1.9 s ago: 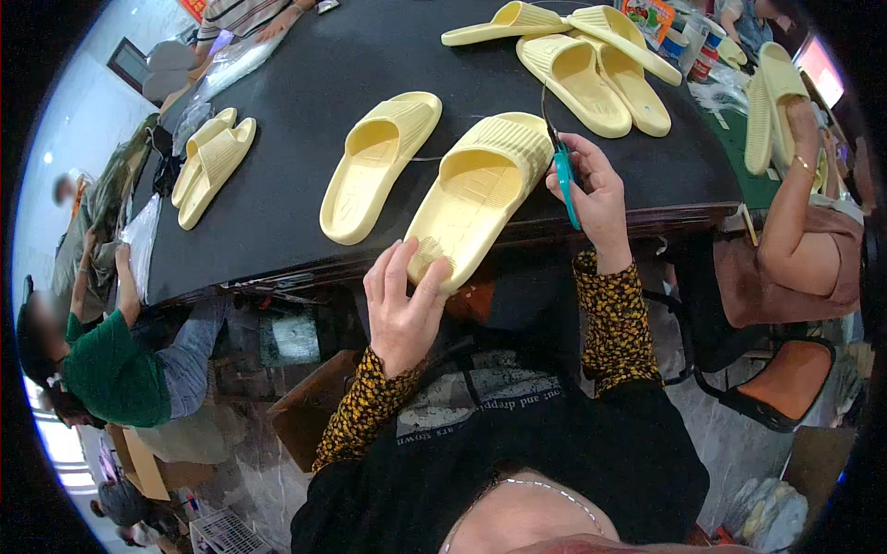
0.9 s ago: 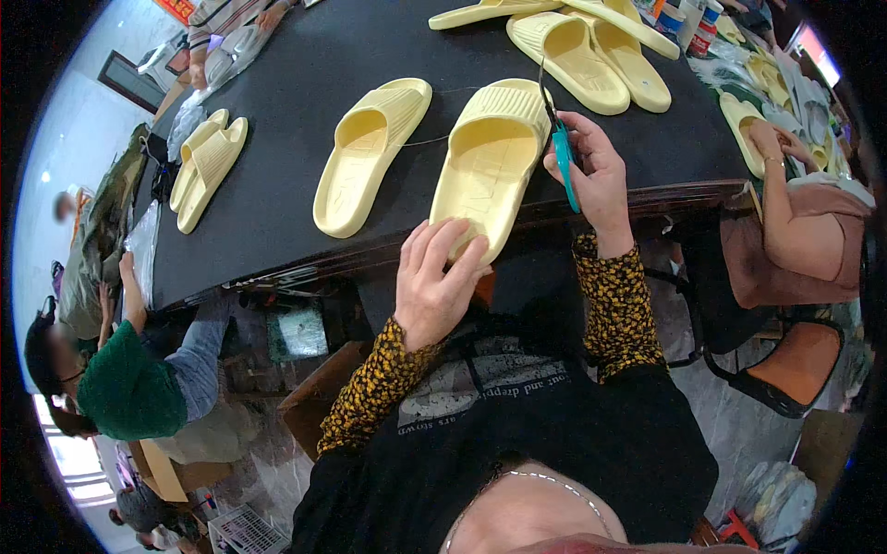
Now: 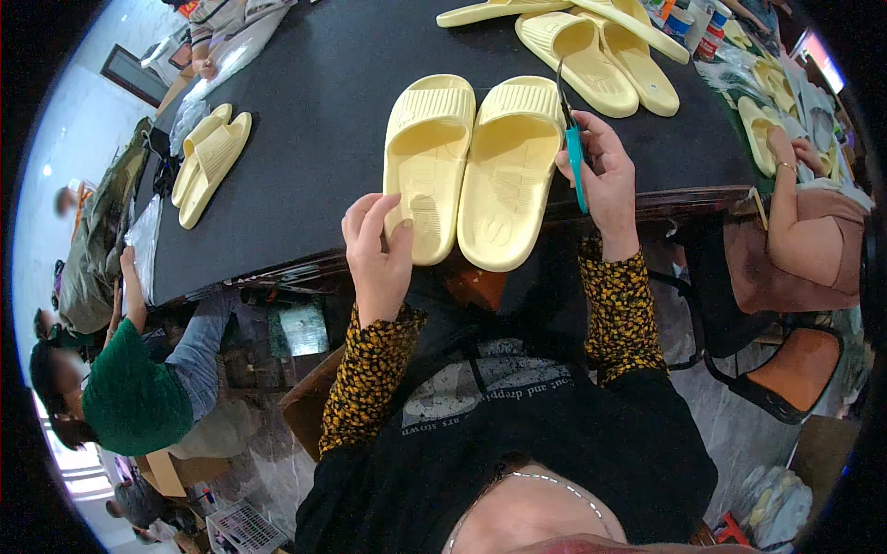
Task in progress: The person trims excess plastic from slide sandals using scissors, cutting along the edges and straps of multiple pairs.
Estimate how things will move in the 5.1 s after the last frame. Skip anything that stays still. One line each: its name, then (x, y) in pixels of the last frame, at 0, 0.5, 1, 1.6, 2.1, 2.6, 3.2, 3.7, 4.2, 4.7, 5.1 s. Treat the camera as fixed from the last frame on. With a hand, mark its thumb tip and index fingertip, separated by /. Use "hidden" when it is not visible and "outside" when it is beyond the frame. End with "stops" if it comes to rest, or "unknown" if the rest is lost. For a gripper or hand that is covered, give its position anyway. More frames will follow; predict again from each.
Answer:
teal-handled scissors: (572, 138) (569, 138) (569, 139) (564, 139) (557, 159) (563, 217) (555, 251) (552, 240) (548, 234) stops
yellow slide sandal: (510, 172) (509, 172) (510, 172) (508, 171) (482, 190) (458, 209) (458, 225) stops
yellow slide sandal: (425, 168) (427, 163) (427, 163) (426, 157) (395, 160) (362, 195) (365, 205) stops
left hand: (405, 227)/(397, 200) (403, 230)/(402, 211) (404, 230)/(401, 210) (470, 161)/(444, 149) (430, 176)/(417, 171) (396, 221)/(386, 209) (390, 246)/(385, 234) (389, 252)/(386, 237) stops
right hand: (553, 156)/(568, 118) (552, 153)/(569, 116) (552, 153)/(569, 115) (550, 157)/(565, 117) (546, 180)/(558, 137) (549, 238)/(556, 191) (549, 281)/(551, 224) (559, 263)/(547, 213) (556, 266)/(537, 210) (558, 261)/(541, 216) (560, 254)/(542, 212)

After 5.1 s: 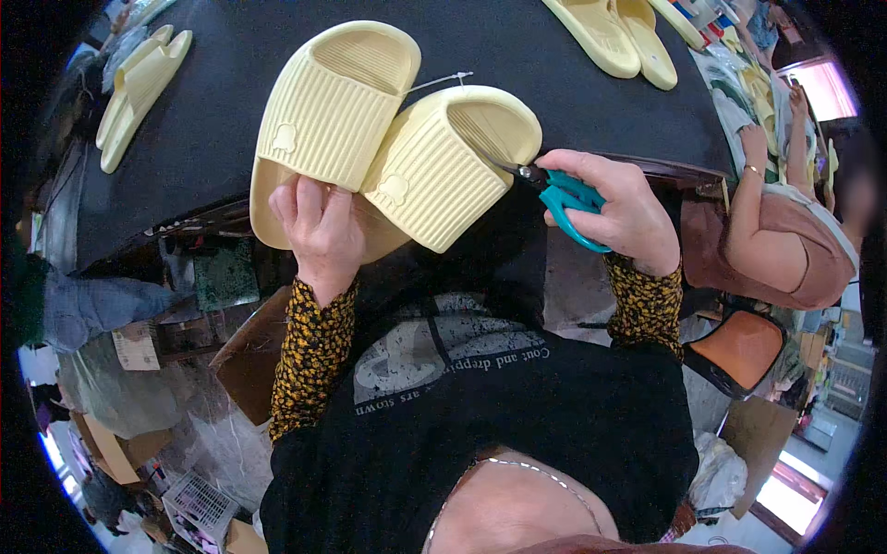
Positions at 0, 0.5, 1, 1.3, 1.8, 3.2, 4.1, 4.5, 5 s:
teal-handled scissors: (545, 186) (522, 156) (529, 147) (570, 131) (646, 174) (625, 53) (588, 12) outside (621, 1)
yellow slide sandal: (437, 170) (447, 214) (467, 229) (454, 211) (496, 109) (734, 53) (678, 36) (674, 12) (657, 4)
yellow slide sandal: (330, 130) (355, 139) (380, 138) (344, 143) (418, 51) outside stops
left hand: (347, 191)/(346, 169) (365, 212)/(366, 193) (384, 220)/(384, 197) (358, 212)/(353, 188) (402, 95)/(402, 70) (267, 118)/(265, 112) (265, 120)/(264, 114) (265, 121)/(264, 116) (273, 117)/(272, 114)
right hand: (557, 214)/(544, 163) (538, 185)/(530, 124) (540, 174)/(535, 120) (564, 158)/(574, 109) (628, 192)/(646, 156) (619, 82)/(652, 47) (586, 30)/outside (592, 4)/outside (619, 4)/outside

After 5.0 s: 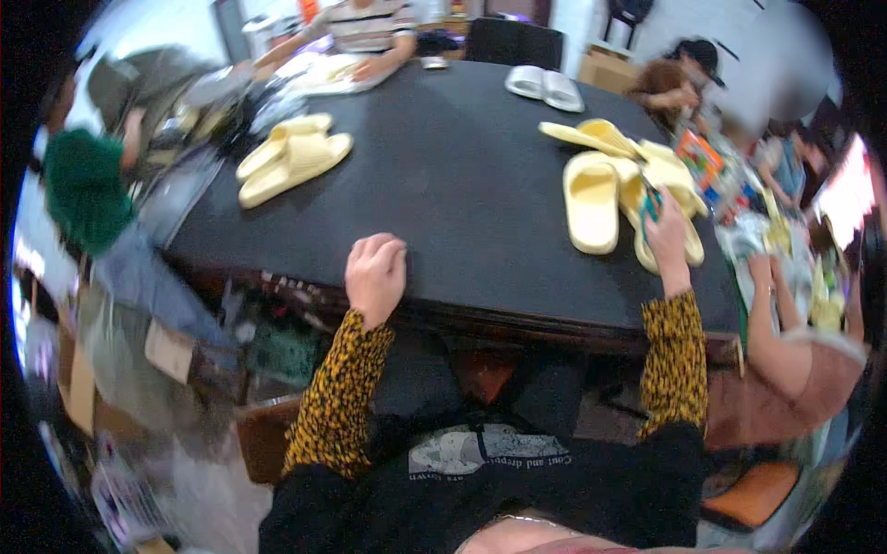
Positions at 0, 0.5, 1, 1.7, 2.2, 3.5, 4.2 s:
teal-handled scissors: (649, 202) (539, 217) (598, 193) (603, 207) (609, 220) (572, 260) (580, 270)
yellow slide sandal: (297, 168) (297, 168) (297, 168) (334, 174) (474, 262) (471, 255) (489, 258)
yellow slide sandal: (281, 141) (281, 141) (281, 141) (285, 139) (444, 177) (456, 175) (456, 175)
left hand: (399, 249)/(400, 247) (402, 250)/(401, 247) (332, 194)/(331, 188) (357, 159)/(345, 169) (502, 279)/(491, 267) (453, 219)/(464, 210) (468, 218)/(480, 197)
right hand: (647, 205)/(659, 186) (547, 231)/(546, 193) (597, 201)/(607, 173) (606, 214)/(609, 189) (602, 225)/(606, 194) (570, 280)/(584, 248) (573, 283)/(589, 251)

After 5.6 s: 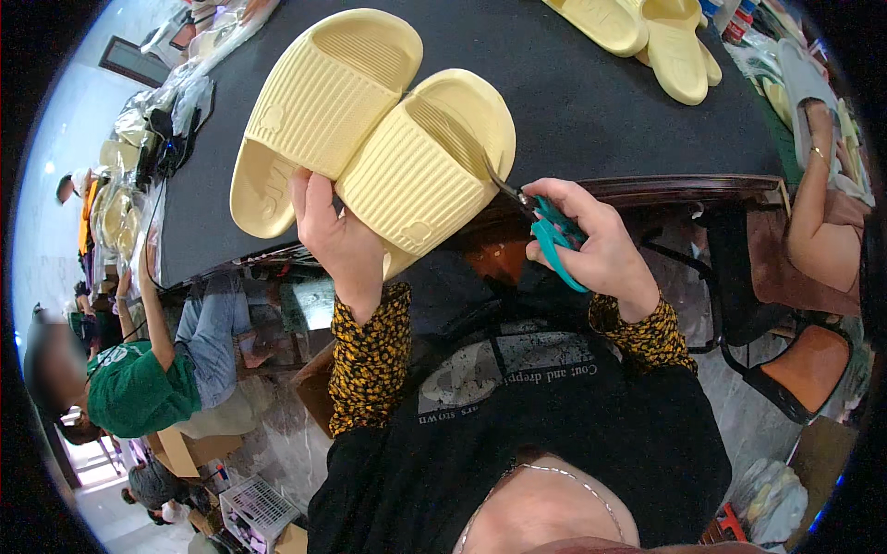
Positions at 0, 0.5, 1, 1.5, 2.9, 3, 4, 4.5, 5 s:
teal-handled scissors: (538, 222) (530, 219) (543, 196) (519, 162) (567, 192) (567, 194) (525, 246) (421, 291) (443, 272)
yellow slide sandal: (420, 175) (433, 182) (433, 212) (441, 238) (425, 242) (424, 244) (385, 221) (385, 243) (388, 253)
yellow slide sandal: (322, 119) (333, 126) (348, 140) (374, 142) (347, 172) (344, 175) (289, 197) (302, 207) (310, 204)
left hand: (368, 167)/(340, 145) (385, 180)/(353, 156) (393, 202)/(372, 174) (420, 220)/(406, 199) (375, 240)/(352, 217) (372, 241)/(350, 218) (333, 249)/(305, 252) (335, 274)/(314, 276) (341, 283)/(322, 272)
right hand: (532, 250)/(528, 191) (525, 244)/(527, 193) (540, 220)/(542, 170) (525, 184)/(526, 129) (555, 201)/(558, 161) (556, 203)/(558, 162) (525, 285)/(491, 231) (444, 322)/(398, 294) (463, 276)/(411, 272)

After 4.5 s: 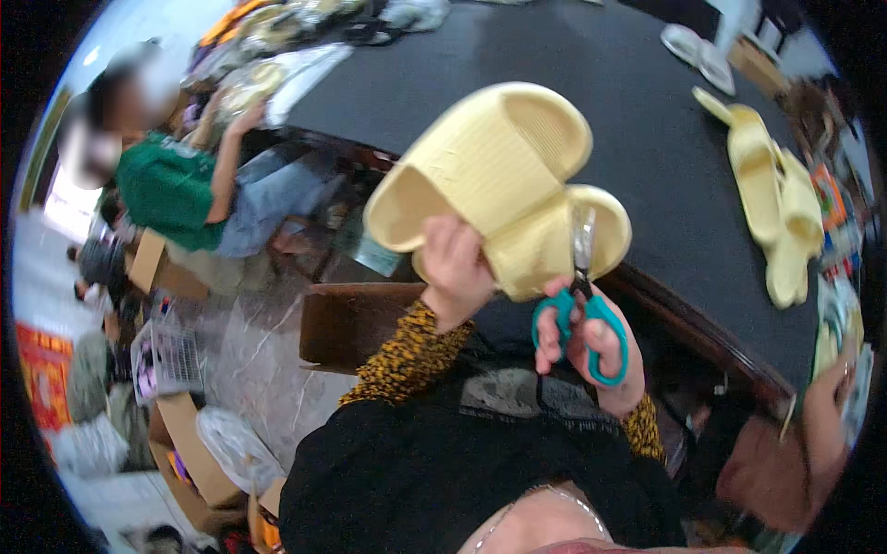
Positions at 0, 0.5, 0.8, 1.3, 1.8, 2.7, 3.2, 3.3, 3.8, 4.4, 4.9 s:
teal-handled scissors: (581, 296) (594, 295) (600, 292) (607, 293) (614, 291) (641, 300) (613, 298) (605, 300) (607, 310) (675, 313) (713, 325)
yellow slide sandal: (534, 244) (532, 252) (541, 248) (537, 251) (534, 247) (620, 204) (620, 204) (620, 204) (620, 204) (618, 221) (597, 267)
yellow slide sandal: (478, 165) (487, 168) (478, 162) (474, 167) (471, 166) (583, 139) stops
left hand: (494, 235)/(482, 224) (492, 245)/(497, 226) (495, 240)/(487, 234) (492, 241)/(492, 221) (488, 238)/(490, 215) (565, 163)/(579, 158) (353, 278)/(359, 267) (350, 294)/(353, 281) (495, 211)/(492, 196) (504, 217)/(511, 190) (505, 220)/(513, 189)
right hand: (593, 326)/(548, 286) (613, 307)/(563, 278) (612, 308)/(569, 276) (616, 310)/(575, 279) (620, 304)/(585, 281) (625, 316)/(624, 286) (598, 313)/(595, 288) (591, 314)/(588, 288) (590, 324)/(593, 295) (660, 317)/(672, 292) (692, 315)/(719, 306)

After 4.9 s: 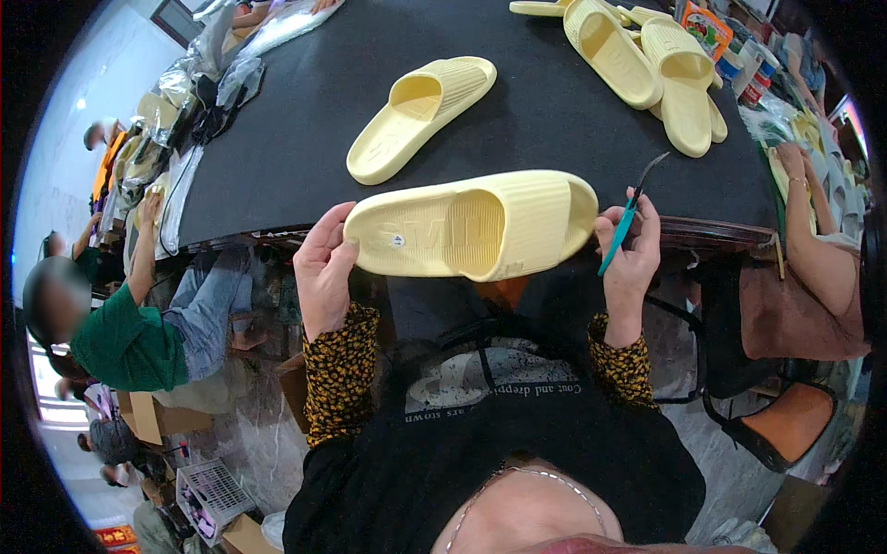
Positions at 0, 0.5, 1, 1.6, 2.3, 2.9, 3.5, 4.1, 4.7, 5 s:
teal-handled scissors: (628, 215) (639, 222) (662, 225) (666, 234) (655, 231) (611, 249) (638, 234) (711, 126) (623, 139) (527, 122)
yellow slide sandal: (471, 226) (500, 210) (550, 169) (551, 182) (528, 185) (505, 196) (541, 177) (682, 58) stops
yellow slide sandal: (419, 116) (430, 103) (433, 124) (436, 152) (427, 123) (418, 129) (469, 126) (667, 19) stops
left hand: (353, 236)/(349, 204) (353, 145)/(364, 136) (408, 167)/(398, 147) (429, 212)/(430, 217) (465, 214)/(470, 218) (487, 238)/(478, 226) (480, 256)/(475, 244) (434, 269)/(439, 270) (406, 235)/(415, 228) (381, 194)/(387, 155)
right hand: (596, 218)/(626, 191) (623, 229)/(616, 205) (642, 220)/(648, 202) (651, 232)/(655, 211) (639, 231)/(641, 211) (591, 251)/(581, 227) (617, 241)/(615, 211) (706, 113)/(699, 111) (605, 150)/(612, 122) (512, 138)/(528, 102)

